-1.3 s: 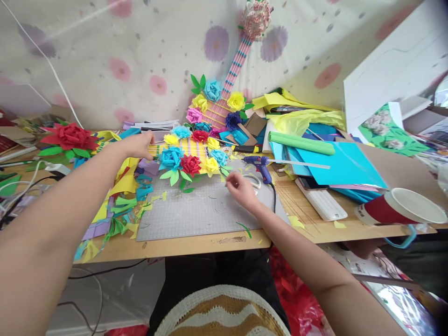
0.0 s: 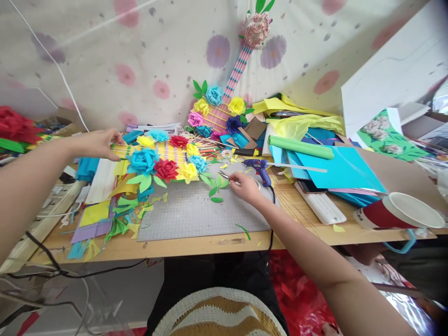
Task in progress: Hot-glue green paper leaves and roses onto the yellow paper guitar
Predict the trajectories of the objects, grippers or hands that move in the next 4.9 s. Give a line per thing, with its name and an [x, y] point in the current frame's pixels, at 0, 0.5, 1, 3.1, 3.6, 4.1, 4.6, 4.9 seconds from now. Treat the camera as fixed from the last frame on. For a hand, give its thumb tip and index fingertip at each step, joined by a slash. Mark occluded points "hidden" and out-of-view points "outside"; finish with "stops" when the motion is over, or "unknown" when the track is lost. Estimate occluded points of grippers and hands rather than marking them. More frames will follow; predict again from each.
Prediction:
yellow paper guitar with roses: [143, 154] [143, 160] [154, 157] hidden hidden hidden [163, 169] [163, 169]
green paper leaf sprig: [220, 185] [220, 185] [220, 185] [220, 185] [220, 185] [218, 190] [216, 196] [216, 196]
left hand: [122, 159]/[123, 143] [115, 153]/[127, 144] [128, 146]/[142, 139] unknown
right hand: [233, 182]/[228, 180] [209, 193]/[209, 185] [215, 195]/[211, 189] [204, 170]/[201, 168] [205, 177]/[203, 180] [211, 193]/[205, 195] [225, 197]/[222, 193] [222, 198]/[218, 192]

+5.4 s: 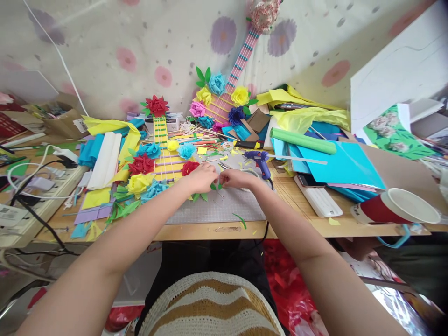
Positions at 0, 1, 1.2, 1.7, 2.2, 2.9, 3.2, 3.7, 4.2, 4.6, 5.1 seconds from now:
blue hot glue gun: [259, 159] [258, 157] [259, 157] [260, 156] [254, 168] stops
green paper leaf sprig: [216, 186] [223, 188] [223, 184] [221, 174] [218, 171] stops
left hand: [210, 187]/[215, 184] [231, 179]/[227, 176] [229, 178]/[225, 178] [227, 179]/[219, 173] [225, 175]/[220, 176] stops
right hand: [225, 187]/[221, 185] [261, 165]/[271, 162] [255, 164]/[261, 162] [256, 163]/[260, 161] [248, 175]/[253, 179] [244, 176]/[249, 178] [244, 175]/[250, 177] [248, 173]/[256, 176] [245, 177]/[249, 178] [244, 176]/[249, 177] [247, 176]/[254, 180]

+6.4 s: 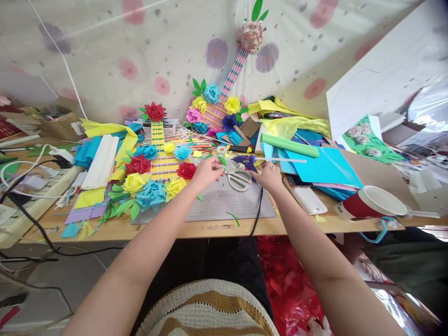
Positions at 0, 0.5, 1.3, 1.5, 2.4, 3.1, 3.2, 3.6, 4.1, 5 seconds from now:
green paper leaf sprig: [222, 161] [215, 167] [220, 154] [213, 151] [205, 153] [200, 158] stops
left hand: [225, 171]/[222, 166] [214, 176]/[220, 156] [185, 143]/[185, 142] [183, 149]/[184, 145] [169, 141]/[171, 137] [178, 148]/[178, 145] [179, 151]/[180, 146] [174, 159]/[185, 152] [177, 163]/[191, 150] [169, 159]/[182, 143]
right hand: [249, 172]/[261, 167] [216, 168]/[215, 158] [218, 160]/[223, 157] [211, 156]/[216, 155] [202, 160]/[207, 159] [197, 165]/[202, 163] [197, 165]/[201, 164] [195, 167]/[199, 164] stops

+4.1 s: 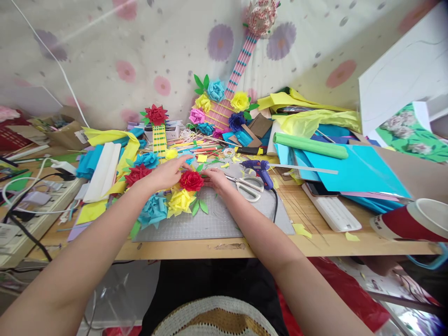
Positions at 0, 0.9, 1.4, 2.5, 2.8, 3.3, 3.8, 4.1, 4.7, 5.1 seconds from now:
blue hot glue gun: [258, 168] [258, 168] [258, 168] [258, 168] [258, 168] [258, 168] [258, 168] [258, 168] [276, 162] [268, 172]
green paper leaf sprig: [199, 205] [199, 205] [199, 205] [200, 205] [212, 202] [226, 189] [229, 187] [227, 182] [229, 181] [226, 178]
left hand: [178, 173]/[193, 157] [169, 170]/[184, 150] [166, 171]/[182, 151] [176, 172]/[188, 157] [182, 178]/[194, 164] [221, 181]/[209, 172] [232, 182]/[222, 179] [229, 179]/[220, 177] [233, 182]/[222, 177] [227, 177]/[220, 177]
right hand: [200, 172]/[204, 172] [197, 174]/[202, 171] [196, 176]/[202, 170] [207, 198]/[205, 198] [221, 195]/[222, 195] [236, 180]/[241, 181] [244, 182]/[247, 182] [268, 170]/[276, 171] [266, 168]/[269, 169] [259, 177]/[261, 182]

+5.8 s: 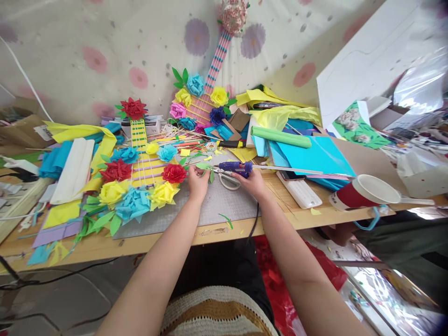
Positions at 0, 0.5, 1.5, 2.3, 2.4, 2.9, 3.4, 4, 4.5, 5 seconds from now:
right hand: [231, 173]/[234, 169] [232, 174]/[234, 170] [236, 172]/[240, 168] [238, 171]/[243, 171] [237, 171]/[241, 171] [235, 172]/[239, 169] [237, 171]/[242, 170] [234, 173]/[237, 169] stops

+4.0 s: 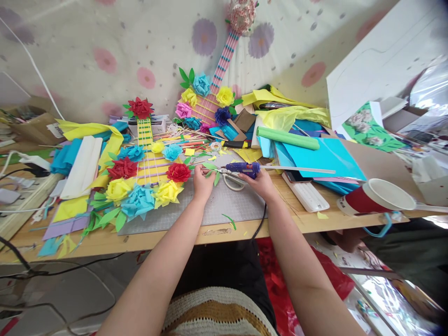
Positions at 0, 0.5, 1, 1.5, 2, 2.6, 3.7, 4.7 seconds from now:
blue hot glue gun: [245, 168] [245, 168] [246, 168] [246, 167] [253, 163] [248, 161] stops
green paper leaf sprig: [213, 171] [213, 171] [213, 171] [214, 171] [215, 172] [217, 164] [192, 165] [201, 159]
left hand: [215, 172]/[207, 168] [215, 172]/[207, 168] [215, 172]/[207, 167] [215, 172]/[207, 167] [217, 174]/[209, 168] [218, 168]/[211, 158] [193, 174]/[194, 159] unknown
right hand: [239, 174]/[241, 170] [238, 174]/[240, 170] [239, 173]/[243, 169] [240, 173]/[244, 170] [245, 166]/[251, 170] [242, 165]/[251, 165] [194, 175]/[191, 166] [203, 162]/[208, 154]

